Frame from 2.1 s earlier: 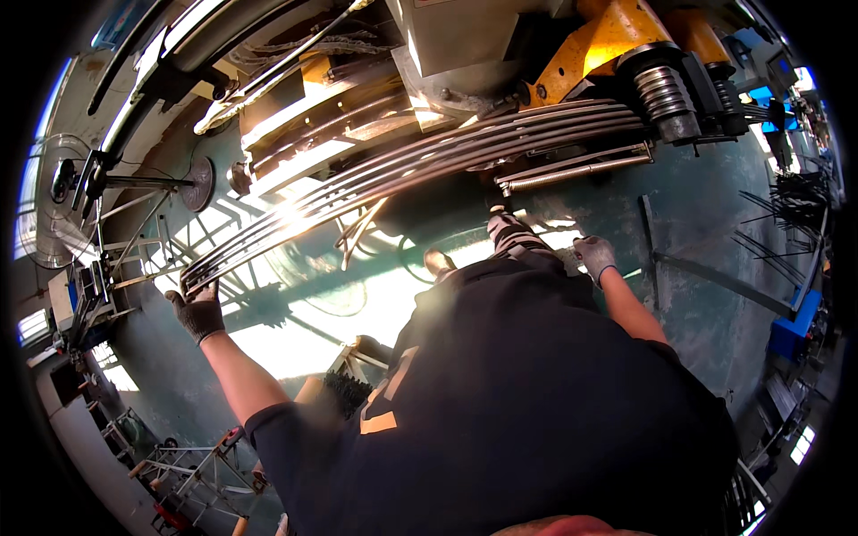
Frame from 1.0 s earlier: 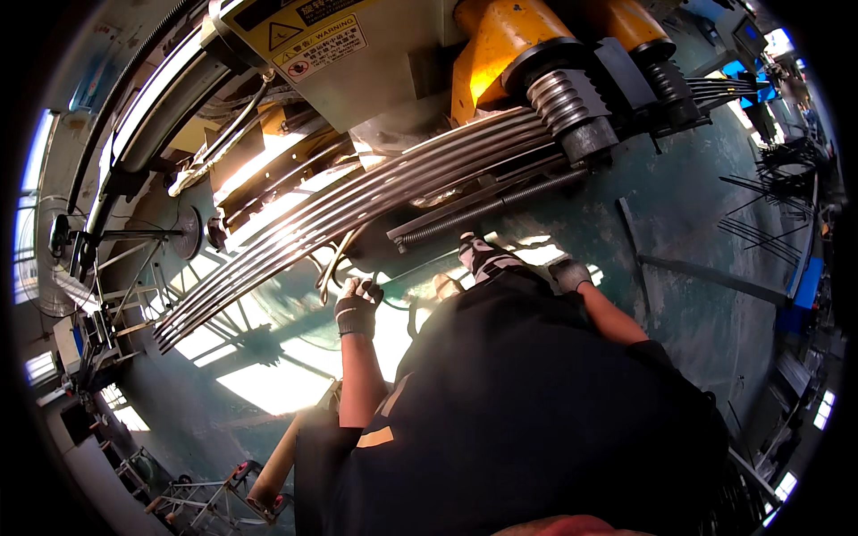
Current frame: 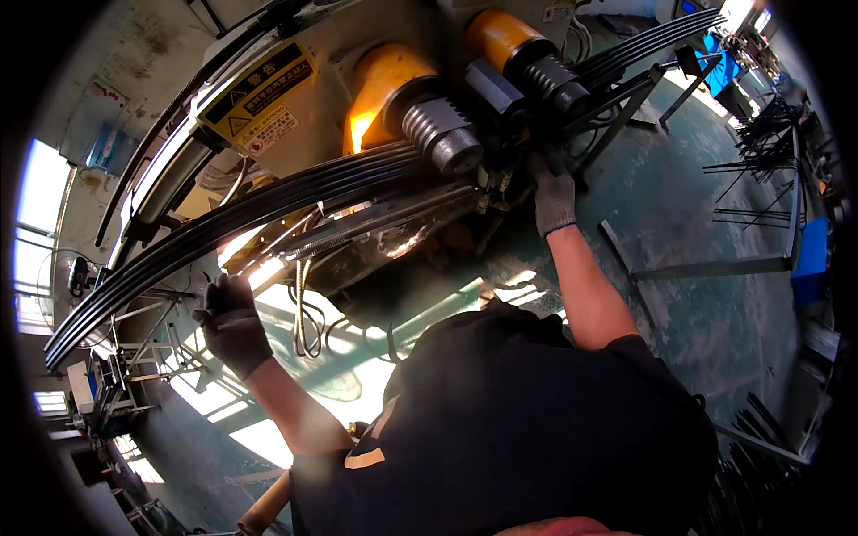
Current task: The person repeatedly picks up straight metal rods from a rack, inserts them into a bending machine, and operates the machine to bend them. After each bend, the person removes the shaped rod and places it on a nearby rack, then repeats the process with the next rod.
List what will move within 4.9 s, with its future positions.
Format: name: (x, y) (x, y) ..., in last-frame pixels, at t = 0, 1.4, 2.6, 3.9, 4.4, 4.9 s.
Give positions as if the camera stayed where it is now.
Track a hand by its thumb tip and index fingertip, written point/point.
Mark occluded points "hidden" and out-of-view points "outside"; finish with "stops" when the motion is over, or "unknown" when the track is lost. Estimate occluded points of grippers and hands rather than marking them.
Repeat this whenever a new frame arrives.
bundle of dark metal rods: (489, 134) (538, 110) (533, 116) (514, 126) (556, 158) (781, 282)
left hand: (196, 314)/(211, 288) outside outside outside (252, 38)/outside (589, 318)/(593, 307)
right hand: (534, 156)/(533, 148) (517, 92)/(519, 93) (515, 93)/(515, 93) (506, 109)/(496, 106) (535, 148)/(532, 136) (764, 272)/(763, 269)

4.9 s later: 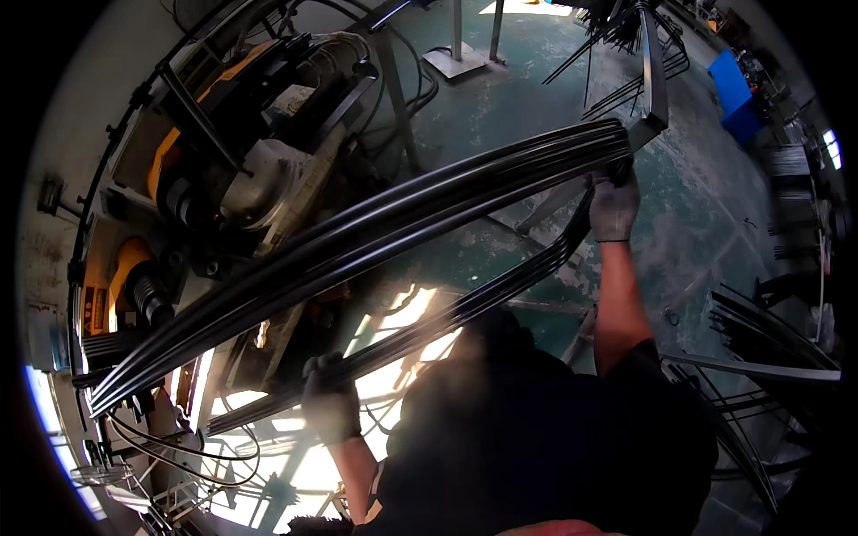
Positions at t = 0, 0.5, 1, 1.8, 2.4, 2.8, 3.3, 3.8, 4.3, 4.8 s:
bundle of dark metal rods: (610, 167) (660, 91) hidden hidden hidden hidden hidden hidden hidden hidden
bundle of dark metal rods: hidden hidden hidden hidden hidden outside outside outside (282, 498) (214, 401)
left hand: (315, 374)/(316, 362) (456, 284)/(449, 275) (418, 396)/(415, 389) outside outside outside outside outside outside (185, 502)/(177, 491)
right hand: (600, 162)/(602, 156) (666, 86)/(663, 84) (534, 228)/(534, 222) (315, 528)/(293, 528) outside outside (318, 528)/(314, 517) (323, 449)/(318, 446) (322, 352)/(319, 346) (274, 250)/(275, 253)

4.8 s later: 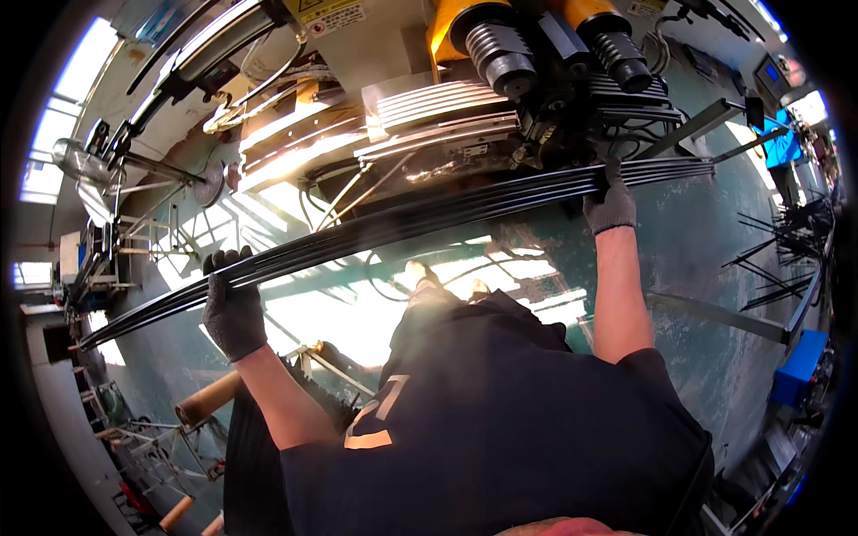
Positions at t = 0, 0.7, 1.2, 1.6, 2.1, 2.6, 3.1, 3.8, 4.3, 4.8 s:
bundle of dark metal rods: (449, 208) (504, 119) (487, 123) (484, 126) (476, 105) (488, 103) (346, 101) (388, 86) (477, 82) (477, 82)
left hand: (212, 277)/(213, 254) (300, 145)/(308, 139) (262, 155)/(271, 143) (331, 135)/(327, 124) (288, 142)/(295, 136) (291, 150)/(309, 137) (163, 233)/(178, 226) (159, 219)/(178, 209) (241, 253)/(260, 245) (315, 221)/(325, 217)
right hand: (614, 161)/(606, 161) (590, 83)/(581, 84) (581, 86)/(568, 86) (596, 122)/(590, 116) (597, 181)/(591, 187) (556, 184)/(551, 191) (532, 256)/(529, 267) (513, 260)/(512, 269) (527, 243)/(529, 243) (525, 215)/(525, 215)

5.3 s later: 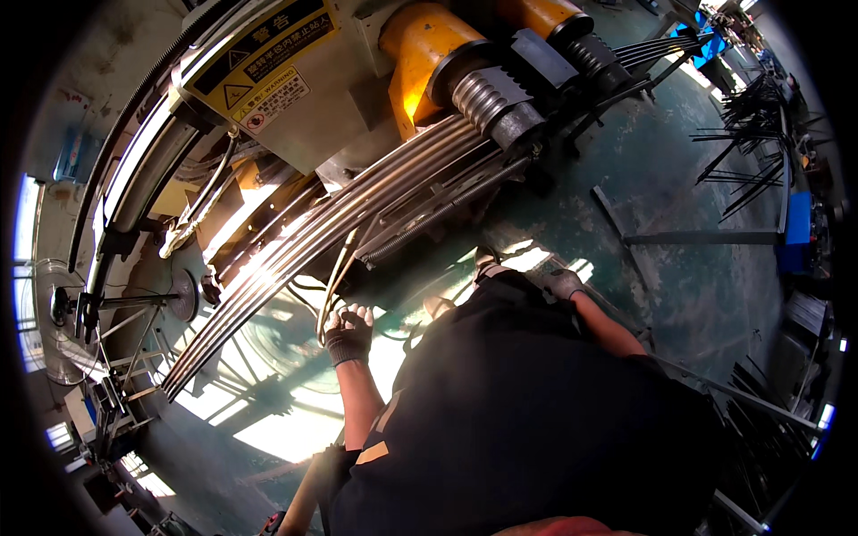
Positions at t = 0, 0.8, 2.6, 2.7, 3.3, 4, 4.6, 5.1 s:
bundle of dark metal rods: (463, 134) (553, 106) (562, 95) (560, 95) (568, 92) (556, 103) (557, 108) (561, 111)
left hand: (330, 313)/(344, 306) (144, 318)/(154, 271) unknown
right hand: (544, 278)/(549, 282) (574, 92)/(559, 88) (534, 71)/(530, 74) (534, 71)/(530, 74) (541, 65)/(538, 68) (525, 88)/(515, 87) (522, 91)/(511, 85) (517, 101)/(515, 93)

